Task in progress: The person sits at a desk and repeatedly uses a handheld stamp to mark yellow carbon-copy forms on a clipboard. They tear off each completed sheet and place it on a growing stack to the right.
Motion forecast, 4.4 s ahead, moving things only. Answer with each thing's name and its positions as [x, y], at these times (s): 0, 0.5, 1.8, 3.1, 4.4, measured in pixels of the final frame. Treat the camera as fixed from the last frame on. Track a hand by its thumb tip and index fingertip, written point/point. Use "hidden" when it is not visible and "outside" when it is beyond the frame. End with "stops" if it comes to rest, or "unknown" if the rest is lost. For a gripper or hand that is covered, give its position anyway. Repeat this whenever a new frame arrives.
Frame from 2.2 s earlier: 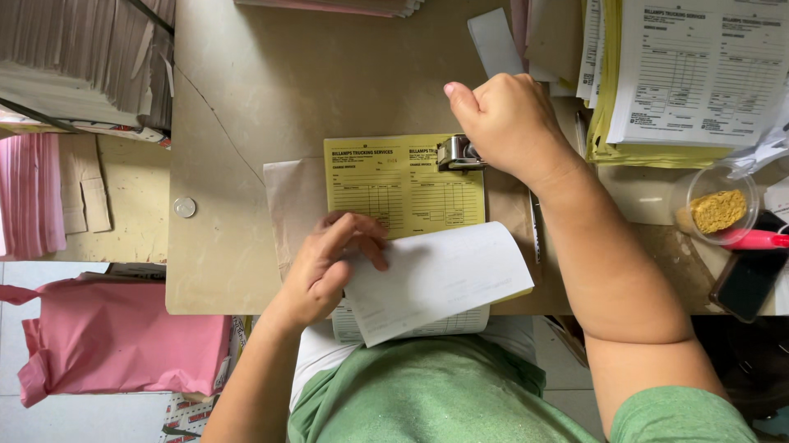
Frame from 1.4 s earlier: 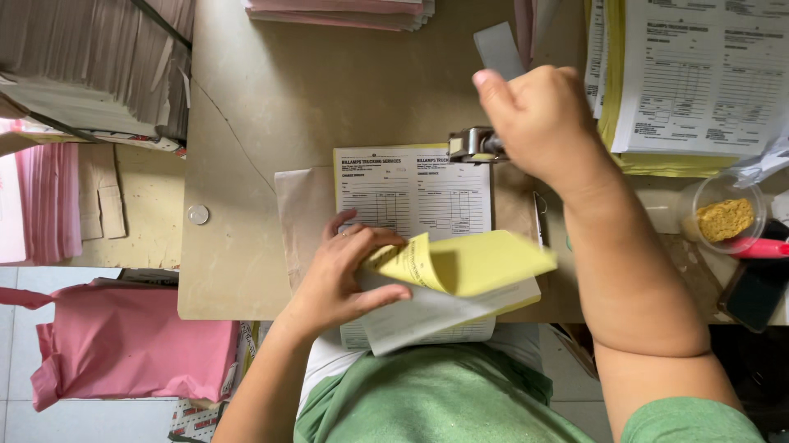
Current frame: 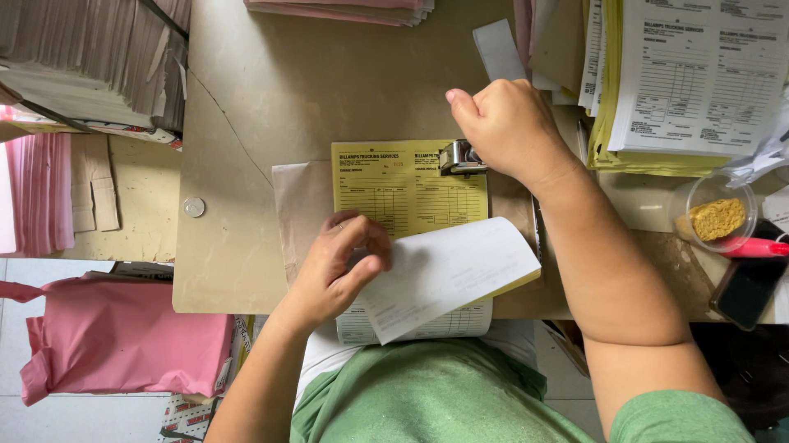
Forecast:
left hand: [385, 262]/[384, 254] [398, 256]/[344, 169] [402, 243]/[343, 163] [399, 250]/[340, 169] [405, 262]/[345, 172]
right hand: [457, 93]/[504, 123] [457, 98]/[502, 124] [459, 94]/[498, 138] [456, 100]/[503, 129] [465, 92]/[507, 137]

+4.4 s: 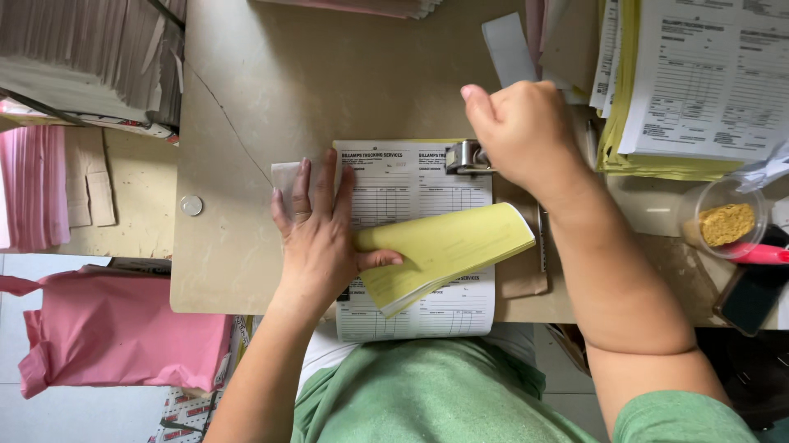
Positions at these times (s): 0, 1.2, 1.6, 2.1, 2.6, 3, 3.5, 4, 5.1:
left hand: [405, 261]/[345, 167] [406, 243]/[350, 167] [389, 322]/[402, 237] [404, 240]/[346, 160] [408, 253]/[382, 191] [401, 274]/[403, 229] [408, 250]/[347, 169] [379, 292]/[399, 233] [390, 268]/[387, 210]
right hand: [472, 87]/[514, 136] [470, 89]/[513, 136] [472, 81]/[513, 135] [462, 98]/[504, 145] [484, 76]/[530, 132] [468, 93]/[505, 145] [463, 94]/[499, 145] [463, 90]/[514, 120] [469, 90]/[519, 123]

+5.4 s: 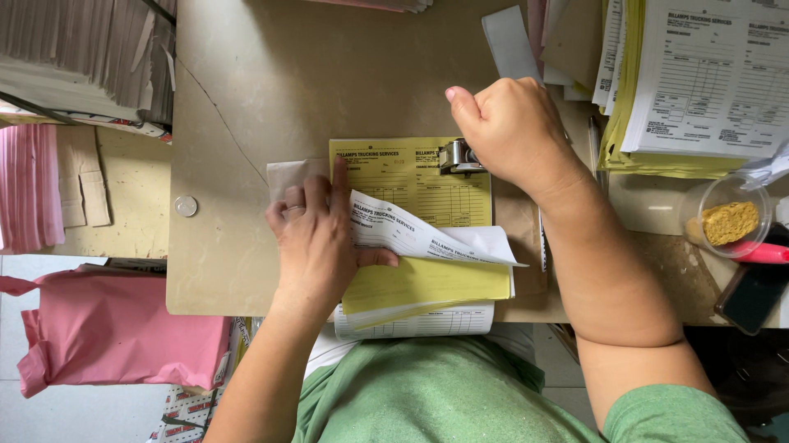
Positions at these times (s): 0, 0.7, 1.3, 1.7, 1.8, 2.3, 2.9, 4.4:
left hand: [404, 269]/[336, 161] [381, 271]/[365, 179] [402, 272]/[344, 173] [389, 322]/[398, 234] [397, 336]/[399, 238] [398, 258]/[334, 161] [359, 271]/[391, 208] [396, 279]/[360, 182]
right hand: [458, 89]/[507, 123] [462, 89]/[516, 119] [463, 87]/[509, 134] [476, 73]/[531, 118] [466, 86]/[517, 118] [457, 90]/[508, 120] [470, 84]/[522, 122] [462, 86]/[512, 116]

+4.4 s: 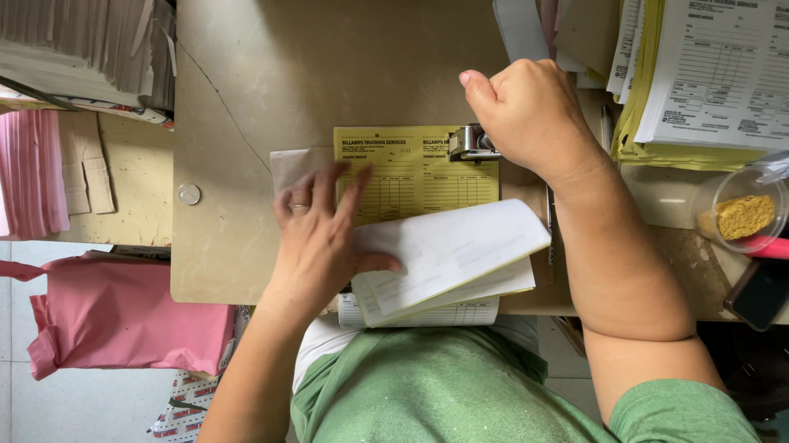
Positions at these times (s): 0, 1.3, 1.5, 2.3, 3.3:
left hand: [401, 271]/[366, 172] [375, 316]/[403, 250] [397, 264]/[396, 254] [411, 312]/[413, 237] [404, 250]/[368, 175]
right hand: [472, 75]/[524, 106] [474, 76]/[526, 107] [467, 79]/[518, 109] [483, 61]/[534, 118] [486, 68]/[524, 129]

